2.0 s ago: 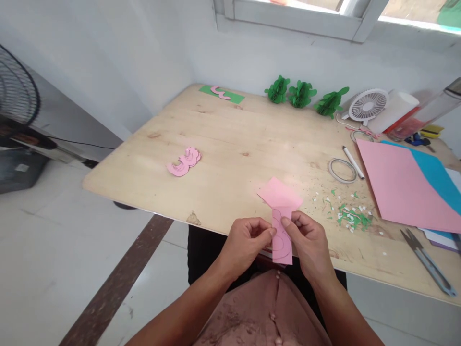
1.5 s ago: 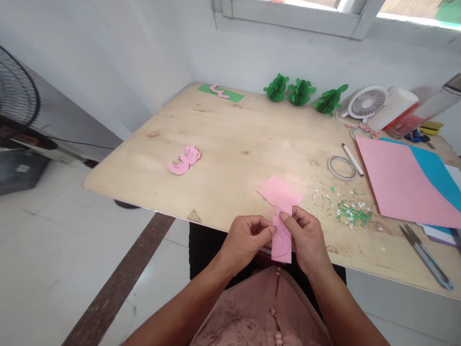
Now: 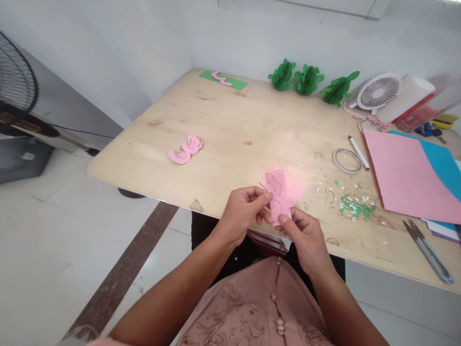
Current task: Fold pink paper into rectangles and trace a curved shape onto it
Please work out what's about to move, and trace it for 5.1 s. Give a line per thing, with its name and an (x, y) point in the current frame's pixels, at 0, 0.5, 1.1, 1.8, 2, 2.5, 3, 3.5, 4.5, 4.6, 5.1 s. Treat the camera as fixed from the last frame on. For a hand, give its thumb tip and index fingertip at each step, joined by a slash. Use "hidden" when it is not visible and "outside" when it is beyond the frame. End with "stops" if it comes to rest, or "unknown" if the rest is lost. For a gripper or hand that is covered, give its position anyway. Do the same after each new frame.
folded pink paper strip with curved template: (279, 198) (278, 198) (278, 199) (279, 200) (278, 201) (278, 201) (276, 199) (275, 201) (268, 198) (264, 198) (258, 197)
left hand: (278, 194)/(270, 203) (276, 192)/(271, 203) (275, 195)/(271, 204) (279, 198)/(269, 205) (278, 197)/(269, 205) (279, 198)/(269, 205) (278, 197)/(268, 206) (277, 199)/(269, 207) (268, 197)/(260, 203) (265, 197)/(257, 204) (257, 194)/(251, 203)
right hand: (278, 215)/(277, 226) (278, 216)/(275, 224) (276, 216)/(277, 227) (277, 217)/(278, 231) (277, 217)/(278, 232) (277, 219)/(279, 233) (276, 219)/(274, 227) (276, 218)/(275, 229) (388, 199)/(381, 198) (378, 182)/(372, 182) (355, 148)/(361, 154)

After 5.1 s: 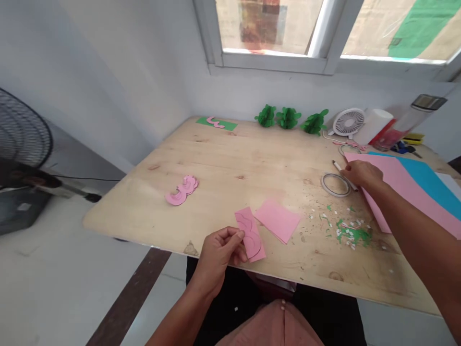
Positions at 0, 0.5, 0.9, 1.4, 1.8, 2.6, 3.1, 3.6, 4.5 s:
folded pink paper strip with curved template: (250, 235) (249, 234) (244, 238) (242, 242) (244, 241) (268, 238) stops
small pink paper rectangle: (277, 220) (277, 220) (277, 220) (274, 209) (272, 182) (271, 174) stops
white pen: (344, 175) (349, 176) (296, 234) (282, 230) (277, 195) (296, 264) (288, 265) stops
left hand: (249, 232)/(243, 242) (247, 232)/(243, 241) (242, 236)/(237, 245) (239, 239)/(236, 250) (241, 236)/(237, 248) (267, 235)/(262, 243) (267, 236)/(264, 243) (263, 238)/(262, 248) (252, 258)/(265, 248)
right hand: (338, 170)/(345, 175) (346, 166)/(345, 160) (290, 230)/(292, 221) (282, 226)/(274, 224) (277, 192)/(271, 194) (286, 257)/(273, 252) (277, 262)/(268, 255) stops

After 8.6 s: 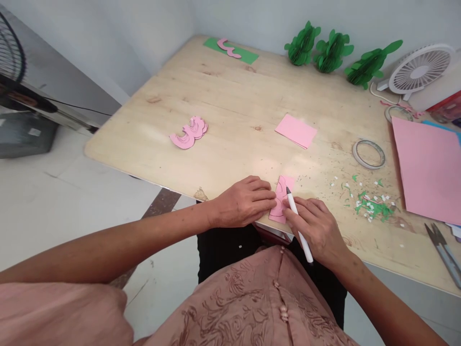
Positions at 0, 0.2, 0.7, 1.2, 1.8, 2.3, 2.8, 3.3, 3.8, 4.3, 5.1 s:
white pen: (299, 225) (299, 225) (300, 228) (298, 231) (299, 232) (299, 232) (299, 232) (299, 233) (299, 233) (299, 231) (317, 184)
left hand: (271, 210)/(276, 209) (273, 212)/(274, 209) (273, 212)/(272, 210) (274, 212)/(274, 211) (275, 211)/(282, 199) stops
right hand: (291, 221)/(281, 214) (291, 221)/(281, 213) (291, 222)/(282, 215) (291, 224)/(280, 220) (291, 224)/(281, 221) (292, 224)/(280, 220) (292, 224)/(280, 220) (293, 223)/(279, 217) (292, 223)/(279, 218) (291, 222)/(280, 219) (291, 178)/(287, 178)

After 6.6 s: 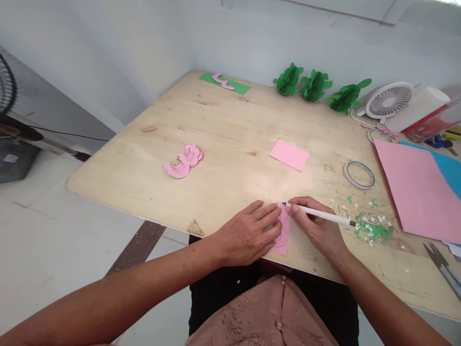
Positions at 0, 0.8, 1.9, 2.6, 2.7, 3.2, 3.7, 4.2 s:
white pen: (319, 213) (312, 209) (312, 209) (316, 211) (316, 211) (315, 213) (317, 218) (319, 223)

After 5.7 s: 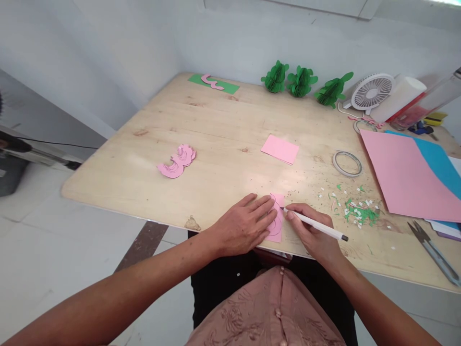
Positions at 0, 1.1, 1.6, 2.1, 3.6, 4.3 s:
white pen: (314, 224) (314, 229) (313, 230) (313, 231) (316, 233) (318, 240)
right hand: (290, 214)/(284, 213) (289, 219)/(284, 218) (287, 220)/(282, 219) (287, 221)/(282, 220) (290, 224)/(284, 224) (292, 228)/(286, 228)

